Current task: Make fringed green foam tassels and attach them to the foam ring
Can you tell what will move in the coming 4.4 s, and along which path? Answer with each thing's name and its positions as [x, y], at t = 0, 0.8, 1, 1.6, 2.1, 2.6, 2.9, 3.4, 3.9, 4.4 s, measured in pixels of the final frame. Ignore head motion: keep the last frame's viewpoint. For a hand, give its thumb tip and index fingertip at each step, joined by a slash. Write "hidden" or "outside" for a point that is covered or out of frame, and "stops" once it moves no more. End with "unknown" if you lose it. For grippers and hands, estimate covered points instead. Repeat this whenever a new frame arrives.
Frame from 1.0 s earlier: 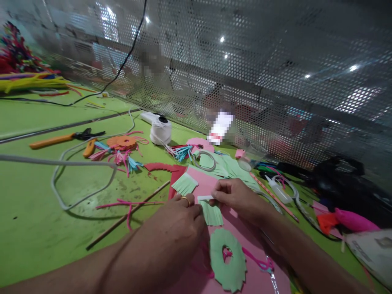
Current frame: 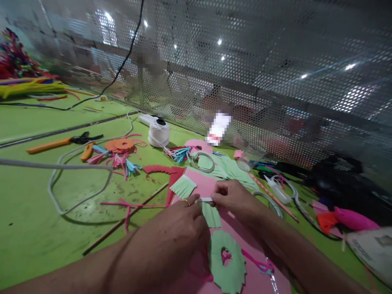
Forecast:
right hand: [214, 199]/[213, 203] [217, 198]/[216, 206] [216, 197]/[216, 206] [217, 200]/[218, 207] [216, 200]/[219, 206] [216, 200]/[225, 205] [215, 199]/[225, 205] stops

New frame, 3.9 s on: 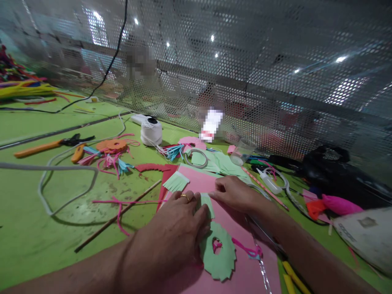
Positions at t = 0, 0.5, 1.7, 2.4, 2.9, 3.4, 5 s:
left hand: [209, 230]/[205, 228] [212, 230]/[204, 228] [228, 241]/[210, 223] [228, 241]/[210, 213] [230, 242]/[210, 219] [225, 238]/[210, 219] unknown
right hand: [211, 193]/[221, 198] [213, 193]/[220, 198] [212, 191]/[221, 196] [212, 190]/[221, 196] [208, 184]/[217, 186] [213, 188]/[217, 189] [213, 193]/[220, 195]

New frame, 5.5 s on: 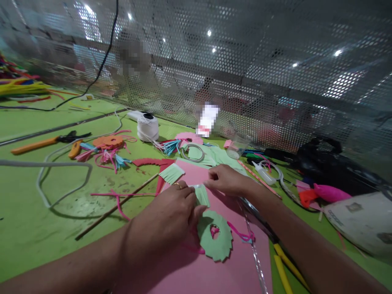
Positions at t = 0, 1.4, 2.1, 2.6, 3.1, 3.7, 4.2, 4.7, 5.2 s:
fringed green foam piece: [172, 173] [172, 173] [172, 173] [172, 173] [174, 172] [177, 172] [180, 171] [193, 226] [192, 243]
left hand: [204, 208]/[198, 218] [198, 215]/[197, 213] [198, 208]/[198, 208] [192, 208]/[195, 208] [180, 178]/[188, 177] [177, 173]/[171, 170] [179, 166]/[177, 169] [208, 221]/[206, 216] [209, 223]/[202, 226]
right hand: [207, 183]/[216, 186] [199, 183]/[210, 180] [197, 184]/[210, 181] [200, 184]/[211, 182] [223, 177]/[221, 180] [246, 234]/[246, 243] [208, 192]/[208, 199] [212, 227]/[212, 232] [214, 227]/[209, 218]

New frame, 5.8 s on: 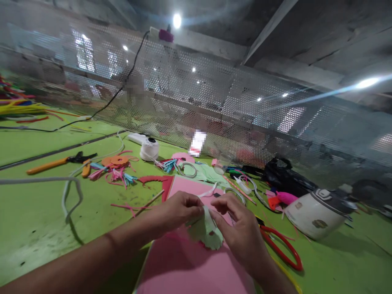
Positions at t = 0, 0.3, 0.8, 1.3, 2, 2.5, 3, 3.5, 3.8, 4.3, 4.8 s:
fringed green foam piece: [200, 225] [206, 219] [206, 219] [205, 221] [205, 228] [201, 231] [205, 224] [200, 221] stops
left hand: [208, 211]/[202, 219] [203, 212]/[203, 222] [203, 214]/[204, 221] [202, 216]/[204, 220] [201, 219]/[199, 227] [203, 216]/[204, 225] [202, 214]/[202, 221] [211, 210]/[209, 216] [204, 211]/[206, 215] [200, 213]/[202, 216] [198, 212]/[200, 219]
right hand: [211, 211]/[211, 211] [208, 210]/[208, 220] [210, 210]/[208, 220] [209, 210]/[208, 224] [210, 215]/[212, 228] [212, 213]/[208, 219] [212, 211]/[211, 219] [213, 203]/[212, 212] [209, 209]/[209, 213] [208, 212]/[205, 213] [205, 210]/[204, 213]

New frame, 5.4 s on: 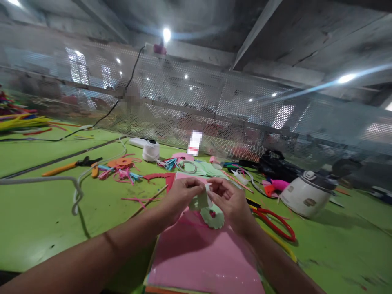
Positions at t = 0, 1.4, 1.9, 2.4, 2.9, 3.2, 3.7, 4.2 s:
right hand: [208, 191]/[207, 182] [210, 194]/[208, 186] [213, 193]/[211, 201] [211, 191]/[208, 198] [210, 190]/[209, 198] [211, 192]/[208, 197] [211, 190]/[212, 199] [211, 190]/[212, 199]

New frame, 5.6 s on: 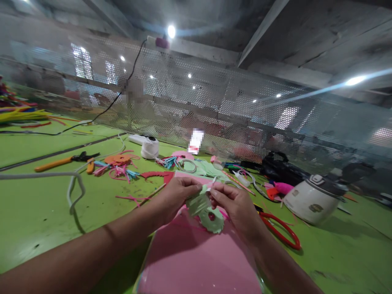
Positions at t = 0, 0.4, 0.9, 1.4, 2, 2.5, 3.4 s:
fringed green foam piece: [198, 203] [198, 203] [199, 206] [199, 206] [198, 209] [198, 212] [201, 209]
left hand: [207, 187]/[203, 193] [207, 187]/[203, 192] [210, 190]/[205, 196] [209, 189]/[204, 197] [207, 194]/[205, 195] [208, 195]/[204, 197] [209, 198]/[202, 202]
right hand: [210, 190]/[209, 197] [210, 189]/[210, 191] [207, 192]/[208, 198] [207, 193]/[207, 199] [205, 197]/[206, 201] [203, 199]/[205, 203] [206, 196]/[206, 200]

